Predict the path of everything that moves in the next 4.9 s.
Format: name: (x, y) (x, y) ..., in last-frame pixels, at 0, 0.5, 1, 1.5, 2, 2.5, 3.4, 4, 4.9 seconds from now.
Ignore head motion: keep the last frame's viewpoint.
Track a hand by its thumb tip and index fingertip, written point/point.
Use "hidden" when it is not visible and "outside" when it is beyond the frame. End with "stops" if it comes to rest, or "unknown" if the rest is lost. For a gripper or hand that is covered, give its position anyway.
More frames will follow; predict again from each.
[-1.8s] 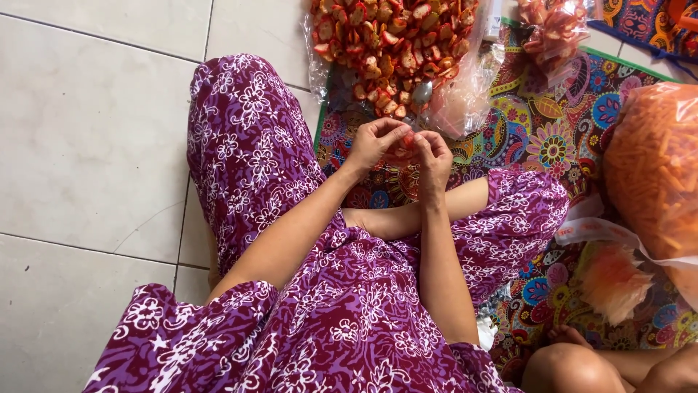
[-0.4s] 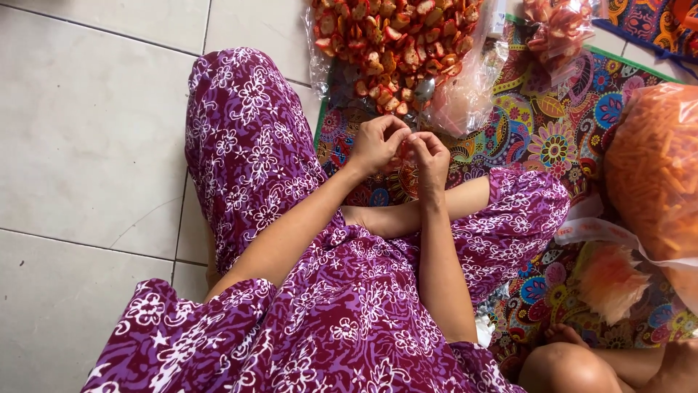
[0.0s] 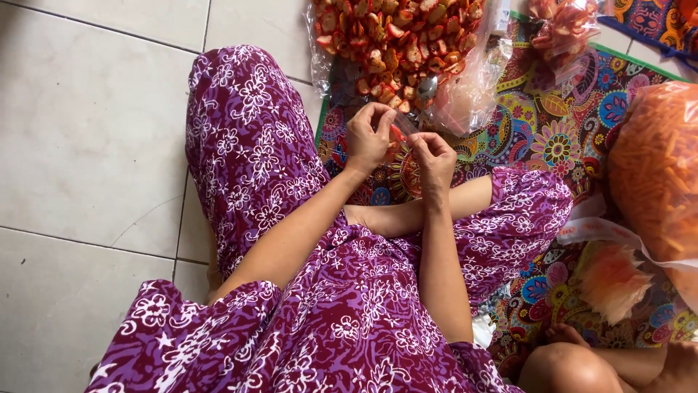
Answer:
small clear plastic snack bag: (399, 138) (406, 151) (401, 151) (400, 152) (402, 147) (405, 149) (401, 142) (404, 147) (404, 140)
left hand: (393, 111)/(393, 116) (413, 124)/(413, 125) (396, 126)/(398, 135) (398, 120)/(402, 125) (392, 121)/(394, 127) (409, 125)/(408, 123) (396, 114)/(403, 118) (407, 117)/(411, 120) (402, 113)/(406, 117)
right hand: (411, 136)/(411, 139) (419, 134)/(418, 132) (406, 132)/(409, 133) (404, 131)/(409, 127) (418, 126)/(418, 127) (424, 126)/(423, 125) (424, 128)/(419, 123) (415, 128)/(414, 125) (432, 123)/(424, 116)

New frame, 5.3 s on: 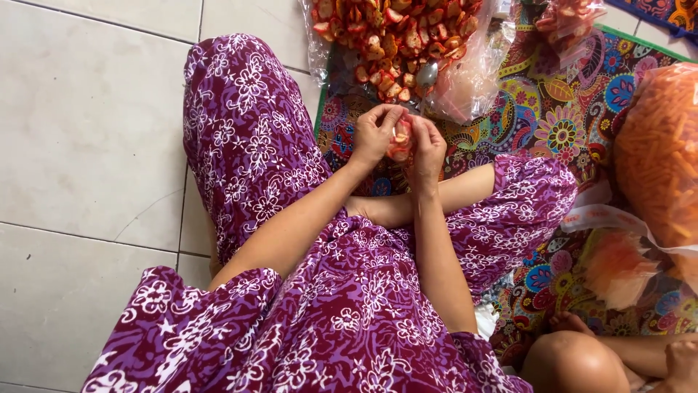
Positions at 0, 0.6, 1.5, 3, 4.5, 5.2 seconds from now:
small clear plastic snack bag: (401, 138) (547, 87) hidden hidden hidden hidden
small clear plastic snack bag: hidden hidden hidden (412, 106) (402, 109) (406, 80)
left hand: (402, 105)/(406, 111) (407, 135)/(416, 124) (405, 135)/(410, 129) (401, 103)/(401, 63) (397, 90)/(361, 77) (426, 75)/(377, 55)
right hand: (415, 117)/(410, 118) (562, 106)/(568, 100) (474, 129)/(477, 132) (420, 120)/(442, 92) (418, 110)/(430, 84) (429, 91)/(447, 67)

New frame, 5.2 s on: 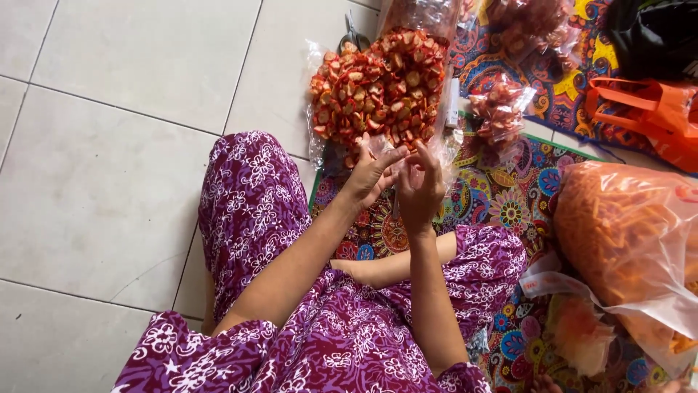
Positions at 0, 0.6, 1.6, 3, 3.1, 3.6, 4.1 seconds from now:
small clear plastic snack bag: (387, 153) (394, 150) (367, 151) (346, 160) (344, 158) (341, 157) (339, 155)
metal spoon: (406, 179) (406, 179) (406, 179) (430, 142) (439, 145) (388, 170) (410, 165)
left hand: (403, 149)/(364, 136) (396, 150)/(394, 130) (386, 148)/(379, 137) (341, 145)/(341, 140) (336, 140)/(337, 137) (326, 135)/(333, 131) (327, 135)/(332, 131)
right hand: (406, 161)/(418, 143) (434, 142)/(436, 125) (371, 184)/(373, 173) (436, 140)/(435, 135) (460, 142)/(460, 133) (417, 161)/(423, 159) (441, 151)/(447, 147)

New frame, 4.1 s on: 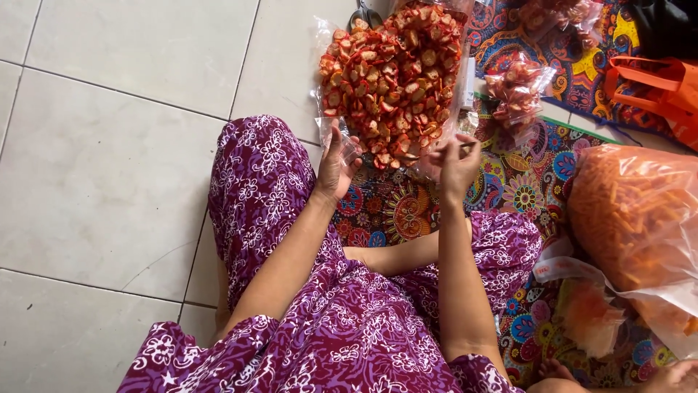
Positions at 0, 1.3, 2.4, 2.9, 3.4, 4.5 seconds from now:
small clear plastic snack bag: (345, 144) (346, 143) (359, 135) (366, 122) (369, 123) (418, 107)
metal spoon: (421, 156) (423, 148) (418, 165) (421, 150) (429, 136) (459, 85)
left hand: (332, 124)/(337, 117) (336, 124)/(334, 116) (349, 107)/(369, 123) (355, 95)/(375, 112) (358, 92)/(371, 108) (400, 76)/(397, 99)
right hand: (451, 140)/(458, 136) (438, 139)/(441, 134) (444, 163)/(449, 159) (442, 146)/(451, 143) (446, 139)/(457, 138) (457, 76)/(459, 68)

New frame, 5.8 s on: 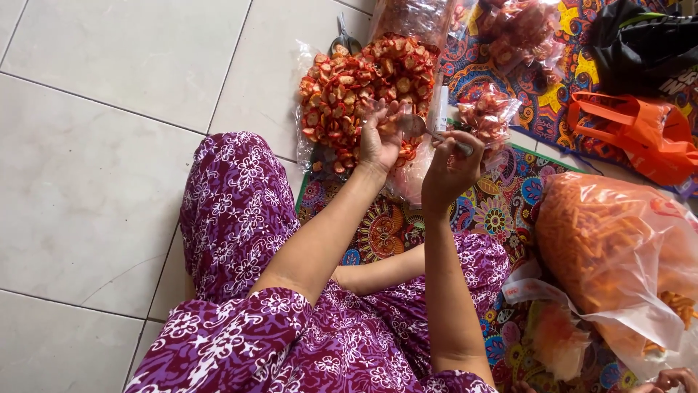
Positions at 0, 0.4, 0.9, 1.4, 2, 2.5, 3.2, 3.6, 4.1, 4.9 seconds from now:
small clear plastic snack bag: (388, 120) (390, 117) (385, 123) (374, 121) (358, 116) (363, 123) (373, 129) (380, 129) (385, 130) (368, 124)
metal spoon: (428, 131) (416, 135) (407, 141) (422, 133) (423, 165) (423, 154) (430, 145) (442, 138) (410, 126) (434, 161)
left hand: (385, 108)/(382, 101) (383, 100)/(384, 100) (360, 108)/(369, 102) (362, 105)/(362, 96) (343, 95)/(348, 84) (326, 100)/(349, 105) (352, 101)/(362, 117) (346, 102)/(376, 122) (347, 109)/(377, 122) (357, 103)/(352, 103)
right hand: (451, 138)/(454, 134) (433, 141)/(432, 139) (430, 142)/(425, 145) (449, 142)/(448, 137) (440, 155)/(443, 148) (442, 153)/(448, 148) (454, 149)/(462, 146) (481, 136)/(488, 130) (421, 123)/(416, 117) (456, 171)/(462, 158)

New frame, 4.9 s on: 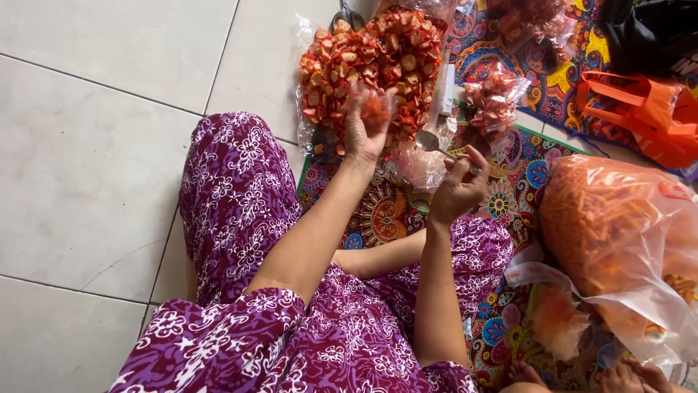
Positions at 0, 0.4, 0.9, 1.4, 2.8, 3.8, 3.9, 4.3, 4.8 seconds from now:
small clear plastic snack bag: (373, 110) (363, 114) (369, 116) (380, 118) (376, 137) (402, 137) (403, 139) (403, 143) (420, 139)
metal spoon: (442, 151) (428, 149) (426, 141) (444, 131) (392, 159) (414, 175) stops
left hand: (363, 88)/(358, 88) (354, 94)/(341, 87) (347, 88)/(360, 102) (349, 95)/(370, 108) (369, 116)/(365, 125) (377, 132)/(375, 113) (389, 125)/(387, 106) (406, 129)/(408, 126) (392, 115)/(399, 109)
right hand: (464, 161)/(470, 148) (449, 148)/(449, 137) (457, 152)/(464, 145) (484, 129)/(488, 115) (385, 184)/(394, 164) (415, 143)/(415, 147) (416, 144)/(417, 146) (403, 151)/(412, 139) (418, 140)/(420, 137)

